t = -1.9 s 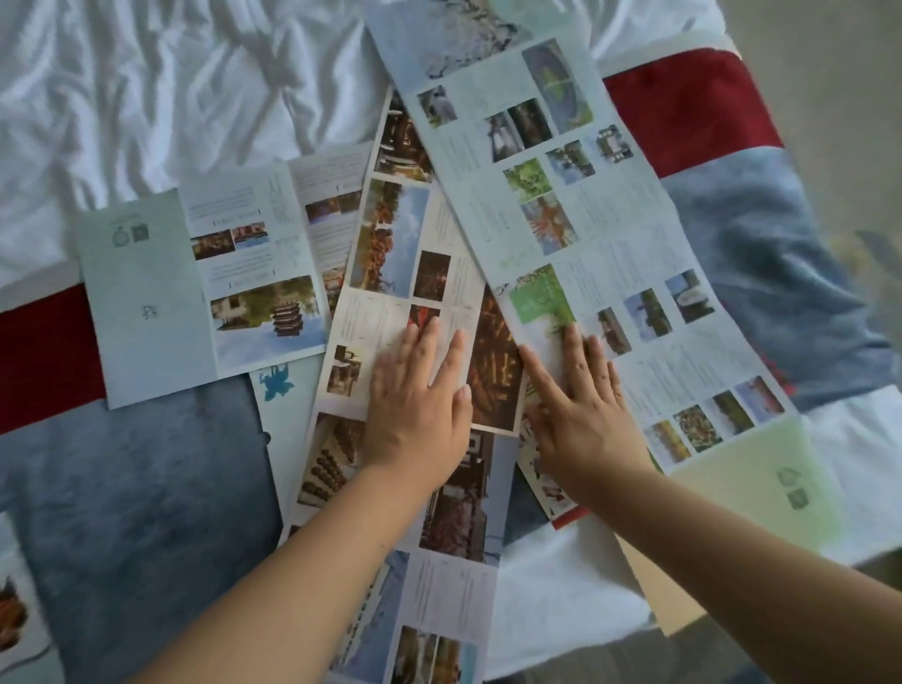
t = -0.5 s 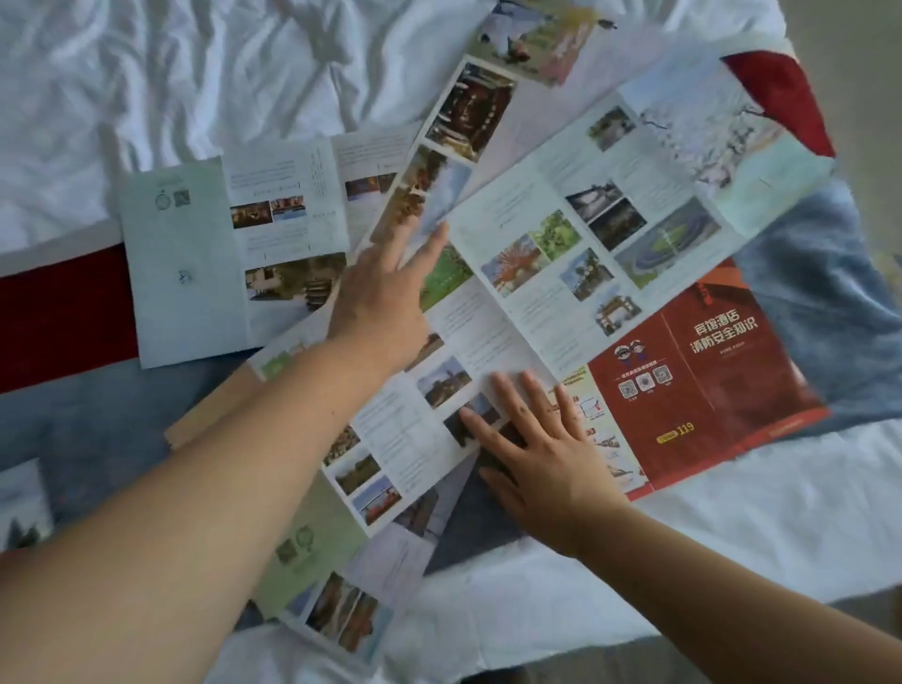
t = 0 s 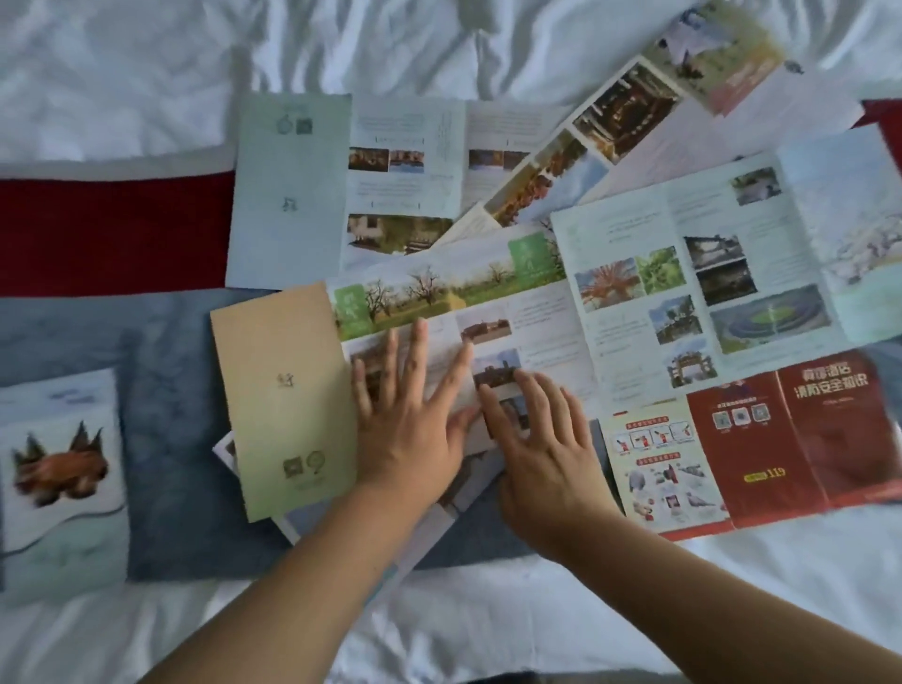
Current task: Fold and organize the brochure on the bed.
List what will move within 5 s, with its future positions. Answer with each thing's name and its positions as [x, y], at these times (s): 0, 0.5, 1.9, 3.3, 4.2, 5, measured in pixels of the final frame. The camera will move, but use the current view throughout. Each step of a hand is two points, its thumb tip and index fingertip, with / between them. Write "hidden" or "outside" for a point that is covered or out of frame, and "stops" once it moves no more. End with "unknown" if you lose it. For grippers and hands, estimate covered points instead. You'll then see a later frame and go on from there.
green brochure with blossom cover: [571, 322] [471, 362] [517, 371] [606, 372] [393, 393] [383, 400]
left hand: [470, 403]/[461, 340] [356, 430]/[349, 363] [307, 418]/[290, 330] [528, 406]/[466, 327] [293, 435]/[232, 369] [270, 430]/[200, 367]
right hand: [502, 466]/[489, 384] [383, 445]/[367, 392] [422, 435]/[443, 365] [573, 456]/[577, 395] [378, 461]/[399, 390] [420, 447]/[437, 379]

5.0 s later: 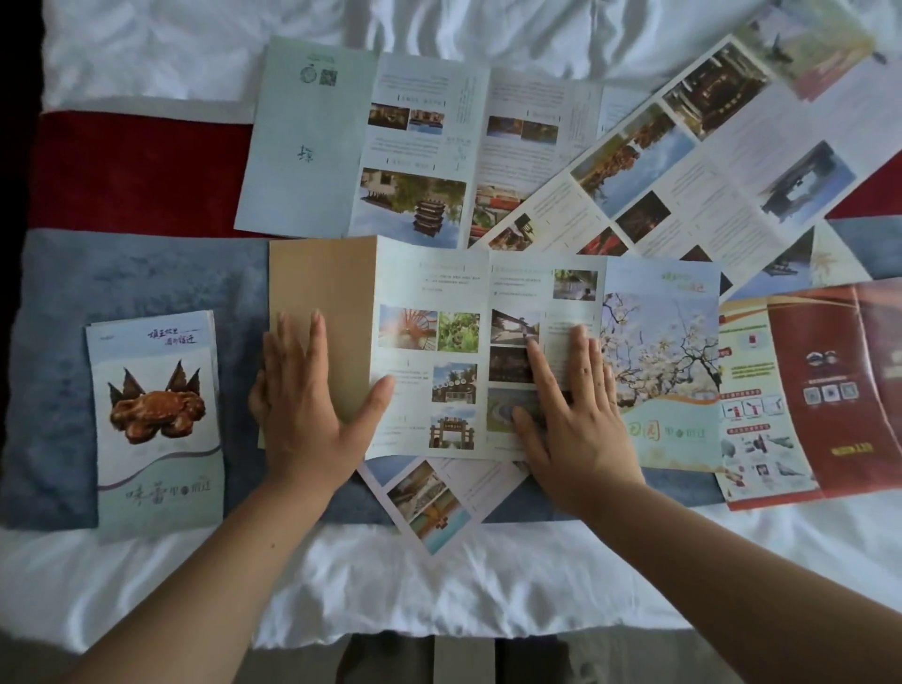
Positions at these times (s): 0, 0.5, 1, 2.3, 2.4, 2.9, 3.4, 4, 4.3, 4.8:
green brochure with blossom cover: [490, 355] [587, 358] [637, 362] [633, 360] [631, 360] [570, 335] [476, 323] [360, 338] [345, 342] [280, 359]
left hand: [383, 377]/[312, 312] [537, 388]/[480, 302] [646, 396]/[591, 312] [632, 392]/[580, 319] [636, 391]/[574, 317] [599, 367]/[563, 319] [463, 362]/[471, 339] [346, 365]/[289, 301] [326, 371]/[295, 312] [264, 411]/[242, 349]
right hand: [520, 406]/[541, 340] [592, 419]/[610, 356] [666, 436]/[666, 379] [646, 402]/[697, 356] [645, 399]/[691, 354] [552, 417]/[585, 349] [469, 404]/[485, 340] [377, 398]/[397, 338] [358, 400]/[377, 339] [272, 459]/[293, 377]

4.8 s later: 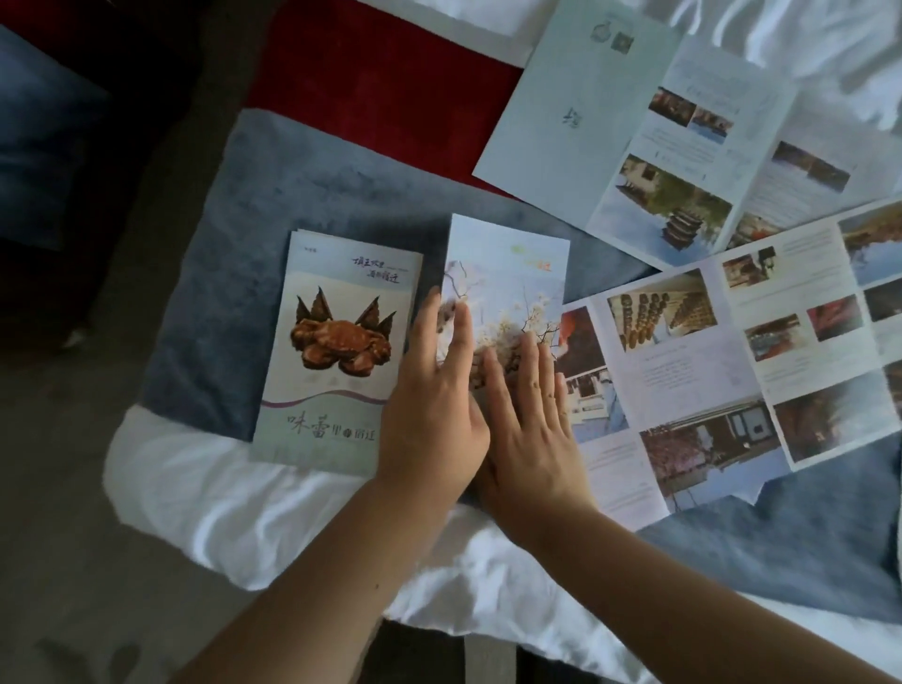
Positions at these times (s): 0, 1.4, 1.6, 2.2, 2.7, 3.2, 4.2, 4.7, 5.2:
green brochure with blossom cover: [500, 331] [346, 340] [350, 341] [349, 345] [337, 349] stops
lilac brochure with wine jar cover: [796, 346] [796, 346] [796, 346] [796, 346] outside [879, 341] [740, 289] [738, 321] [741, 333]
left hand: [461, 380]/[461, 308] [312, 382]/[316, 336] [323, 385]/[317, 336] [322, 391]/[325, 339] [559, 409]/[574, 318] [814, 366]/[828, 300] [834, 353]/[838, 283] [833, 430]/[821, 374] [785, 327]/[813, 256]
right hand: [459, 432]/[496, 352] [343, 401]/[370, 325] [343, 403]/[360, 330] [382, 415]/[374, 328] [678, 409]/[697, 346] [727, 472]/[722, 404] [817, 427]/[858, 375] [850, 368]/[866, 321] outside

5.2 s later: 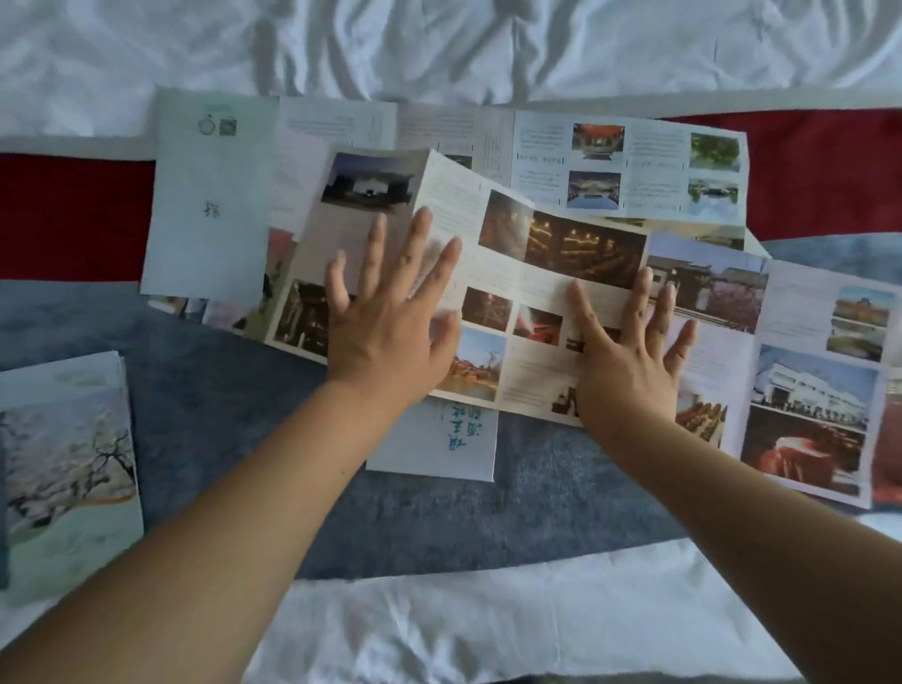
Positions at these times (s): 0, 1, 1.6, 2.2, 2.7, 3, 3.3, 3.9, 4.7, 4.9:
lilac brochure with wine jar cover: [514, 303] [501, 390] [426, 409] [384, 420] [465, 420] [519, 402] [512, 410] [355, 420] [407, 405] [447, 405]
left hand: [450, 311]/[447, 241] [475, 476]/[459, 411] [237, 433]/[142, 394] [204, 487]/[148, 392] [348, 482]/[333, 394] [400, 450]/[320, 379] [398, 439]/[294, 366] [298, 449]/[209, 372] [369, 434]/[294, 353] [408, 418]/[338, 341]
right hand: [618, 371]/[584, 273] [477, 424]/[479, 354] [392, 437]/[417, 361] [393, 435]/[418, 361] [397, 441]/[417, 362] [468, 437]/[488, 364] [483, 444]/[503, 376] [335, 458]/[353, 385] [462, 434]/[465, 371] [478, 438]/[480, 375]

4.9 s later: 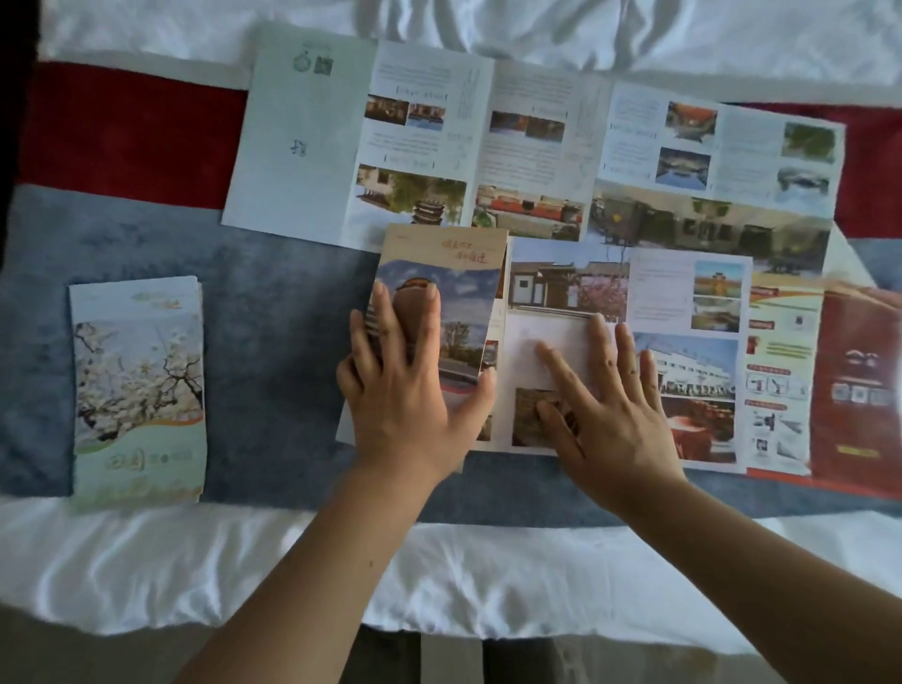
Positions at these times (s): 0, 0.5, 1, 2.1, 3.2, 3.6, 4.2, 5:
lilac brochure with wine jar cover: [550, 353] [686, 354] [640, 363] [600, 370] [643, 366] [496, 374] outside outside
left hand: [486, 370]/[423, 287] [533, 368]/[463, 294] [510, 371]/[458, 283] [559, 388]/[518, 291] [516, 366]/[534, 321] [454, 394]/[461, 329] [210, 379]/[191, 325] [90, 407]/[85, 366]
right hand: [546, 401]/[553, 339] [608, 398]/[651, 336] [530, 400]/[546, 337] [572, 399]/[601, 337] [586, 391]/[619, 338] [544, 390]/[533, 327] [301, 400]/[283, 324] [182, 449]/[164, 378]

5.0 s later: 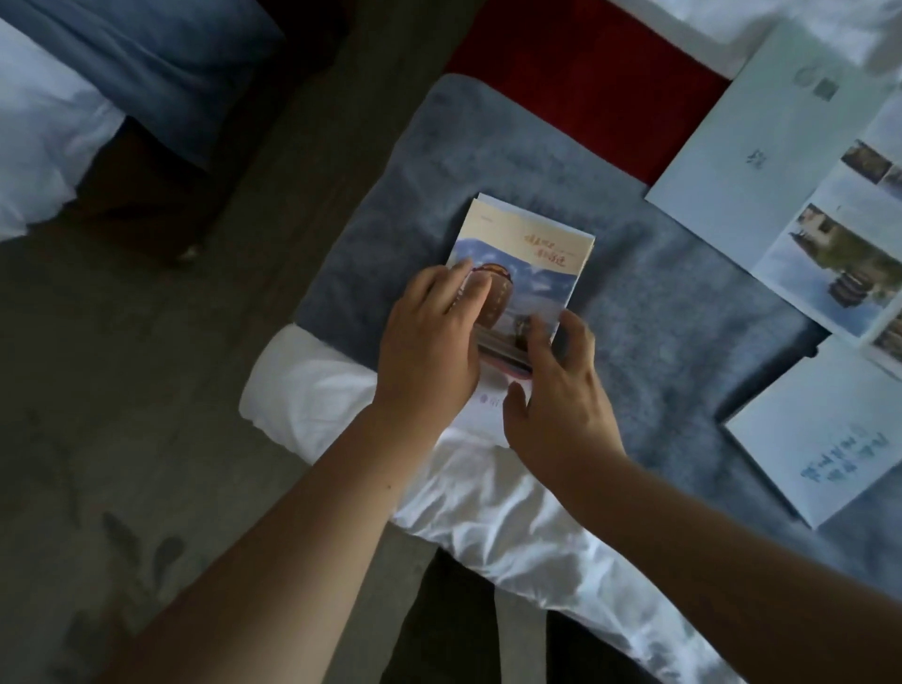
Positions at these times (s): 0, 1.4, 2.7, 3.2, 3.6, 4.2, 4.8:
pale blue brochure with temple photos: [817, 205] [817, 205] outside outside outside outside outside
left hand: [477, 318]/[474, 275] [580, 360]/[588, 307] outside outside outside [869, 392]/[852, 387] [857, 573]/[868, 570]
right hand: [515, 390]/[530, 318] [632, 385]/[645, 313] outside outside outside outside [804, 420]/[775, 362]

